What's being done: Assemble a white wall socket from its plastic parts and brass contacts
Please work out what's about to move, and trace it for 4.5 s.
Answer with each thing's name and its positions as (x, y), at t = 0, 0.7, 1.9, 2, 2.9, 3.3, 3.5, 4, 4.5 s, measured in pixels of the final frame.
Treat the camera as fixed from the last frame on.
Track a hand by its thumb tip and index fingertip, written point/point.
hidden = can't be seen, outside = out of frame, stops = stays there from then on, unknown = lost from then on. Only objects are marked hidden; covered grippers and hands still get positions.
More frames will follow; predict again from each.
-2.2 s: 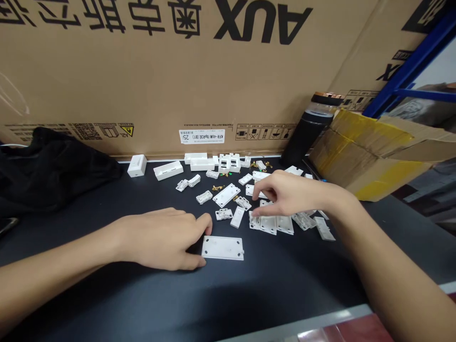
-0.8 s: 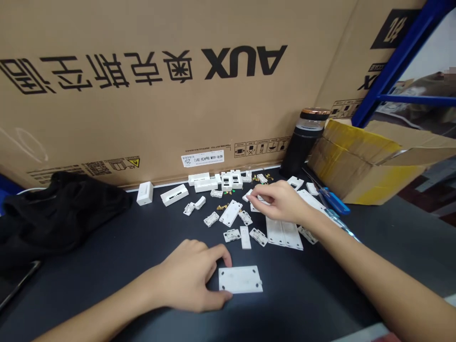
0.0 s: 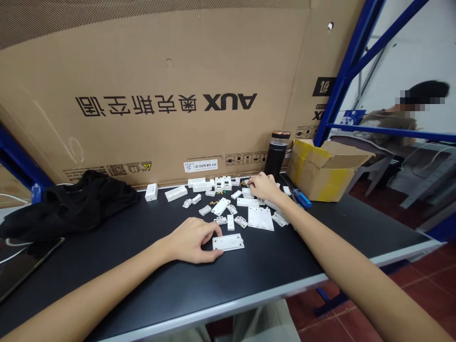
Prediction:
white rectangular plate with corner holes: (228, 242) (225, 244) (220, 249) stops
small white socket base: (249, 179) (251, 176) (206, 208) (205, 208) (207, 213) (205, 219) (206, 222) (211, 237) (206, 221)
left hand: (219, 252)/(219, 239) (215, 255)/(212, 241) (209, 214)/(206, 209) (209, 212)/(206, 208) (212, 220)/(207, 212) (210, 225)/(206, 217) (210, 227)/(206, 221) (215, 245)/(214, 238) (209, 227)/(208, 220)
right hand: (247, 188)/(250, 185) (253, 180)/(255, 178) (215, 207)/(217, 204) (227, 189)/(227, 189) (252, 185)/(257, 183) (252, 186)/(258, 185) (252, 186)/(258, 186) (248, 184)/(244, 186) (219, 199)/(217, 202)

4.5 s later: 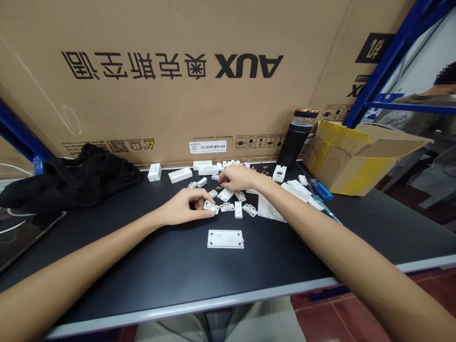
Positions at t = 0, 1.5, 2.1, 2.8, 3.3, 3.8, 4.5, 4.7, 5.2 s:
white rectangular plate with corner holes: (225, 239) (224, 236) (213, 205) stops
small white socket base: (211, 207) (228, 244) (219, 223) (224, 229) (221, 225) (225, 229) stops
small brass contact: hidden (234, 187) (230, 204) (227, 223) (229, 218) (227, 224) stops
left hand: (214, 214)/(213, 206) (228, 251)/(233, 239) (221, 226)/(216, 221) (221, 231)/(218, 224) (211, 221)/(226, 218) (222, 231)/(220, 229) (224, 235)/(226, 231) (223, 235)/(226, 231) (224, 235)/(223, 230)
right hand: (226, 185)/(223, 188) (239, 190)/(237, 188) (235, 202)/(230, 205) (235, 219)/(227, 228) (237, 214)/(232, 220) (235, 220)/(230, 227) stops

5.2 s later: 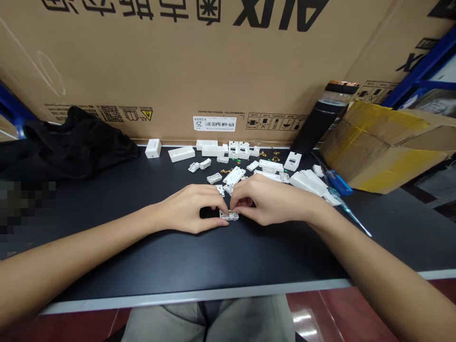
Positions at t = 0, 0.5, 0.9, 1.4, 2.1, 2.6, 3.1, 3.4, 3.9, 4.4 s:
small brass contact: (231, 213) (231, 212) (232, 213) (233, 213) (233, 213) (233, 213) (232, 212) (224, 210) (221, 216) (223, 216)
small brass contact: hidden hidden hidden (226, 171) (224, 171) hidden hidden hidden (238, 216) (244, 214)
left hand: (228, 224)/(227, 218) (226, 224)/(229, 218) (227, 222)/(226, 221) (216, 186)/(218, 185) (208, 177)/(206, 180) (212, 193)/(214, 195) (216, 216)/(233, 220) (213, 216)/(229, 215) (221, 222)/(227, 223) (222, 225)/(226, 221)
right hand: (244, 207)/(236, 217) (243, 207)/(234, 215) (238, 213)/(242, 221) (238, 179)/(232, 178) (232, 171)/(230, 173) (238, 169)/(235, 171) (249, 202)/(240, 204) (243, 212)/(241, 213) (240, 217)/(242, 214) (246, 219)/(243, 213)

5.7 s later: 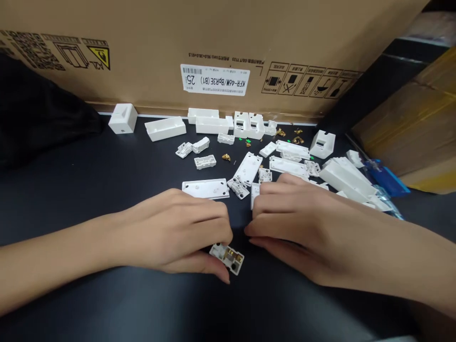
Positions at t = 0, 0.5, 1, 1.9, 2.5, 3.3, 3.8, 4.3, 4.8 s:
small white socket base: (227, 257) (234, 247) (232, 231) (227, 219) (227, 223) (217, 224) stops
small brass contact: hidden (237, 238) hidden hidden hidden (246, 234) (230, 249) (244, 259) (237, 259)
left hand: (232, 276)/(220, 247) (226, 264)/(215, 250) (226, 246)/(221, 238) (225, 232)/(217, 225) (224, 226)/(217, 226) (212, 236)/(211, 235) stops
right hand: (259, 236)/(257, 251) (252, 245)/(251, 260) unknown

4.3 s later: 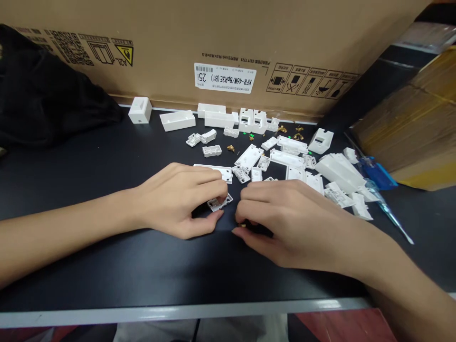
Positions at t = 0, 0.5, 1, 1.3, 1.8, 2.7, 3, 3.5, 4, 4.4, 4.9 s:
small white socket base: (220, 201) (223, 202) (232, 208) (232, 209) (233, 211) (234, 211) (234, 212) (236, 212) (236, 211) (232, 208) (237, 214)
small brass contact: (242, 225) (237, 226) (239, 205) (236, 205) (237, 206) (237, 206) (238, 206) (238, 207) (238, 205) (256, 210) (255, 208)
left hand: (217, 208)/(214, 206) (218, 209)/(216, 207) (226, 214)/(222, 207) (227, 215)/(226, 208) (225, 217)/(233, 211) (228, 217)/(227, 212) (227, 218)/(227, 212) (226, 216)/(231, 212) (227, 216)/(229, 213) (230, 226)/(231, 211) (224, 210)/(233, 204)
right hand: (242, 223)/(254, 230) (250, 219)/(243, 230) (253, 202)/(247, 216) (248, 201)/(243, 215) (247, 200)/(242, 213) (249, 202)/(244, 213) (250, 203)/(245, 215) (249, 203)/(243, 216) (259, 210)/(251, 223) (266, 208)/(259, 214) (261, 208)/(255, 213)

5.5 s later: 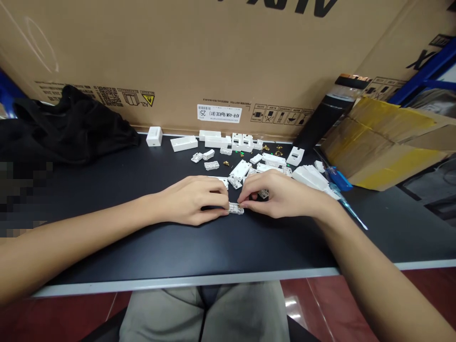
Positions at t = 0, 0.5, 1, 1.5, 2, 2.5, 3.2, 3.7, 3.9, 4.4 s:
small brass contact: (238, 203) (238, 204) (240, 206) (235, 207) (230, 209) (236, 212) (238, 203) stops
left hand: (226, 211)/(225, 212) (226, 212)/(223, 212) (226, 213)/(224, 214) (227, 213)/(224, 214) (224, 203)/(233, 204) (225, 206)/(229, 204) (228, 208)/(227, 209) (227, 207)/(223, 209) (228, 206)/(225, 207) (228, 213)/(228, 203)
right hand: (248, 205)/(239, 210) (248, 204)/(240, 210) (248, 204)/(243, 210) (241, 207)/(252, 214) (257, 156)/(248, 158) (252, 153)/(247, 158) (254, 156)/(252, 159) (233, 163)/(229, 168) (234, 161)/(229, 166) (252, 171)/(245, 173)

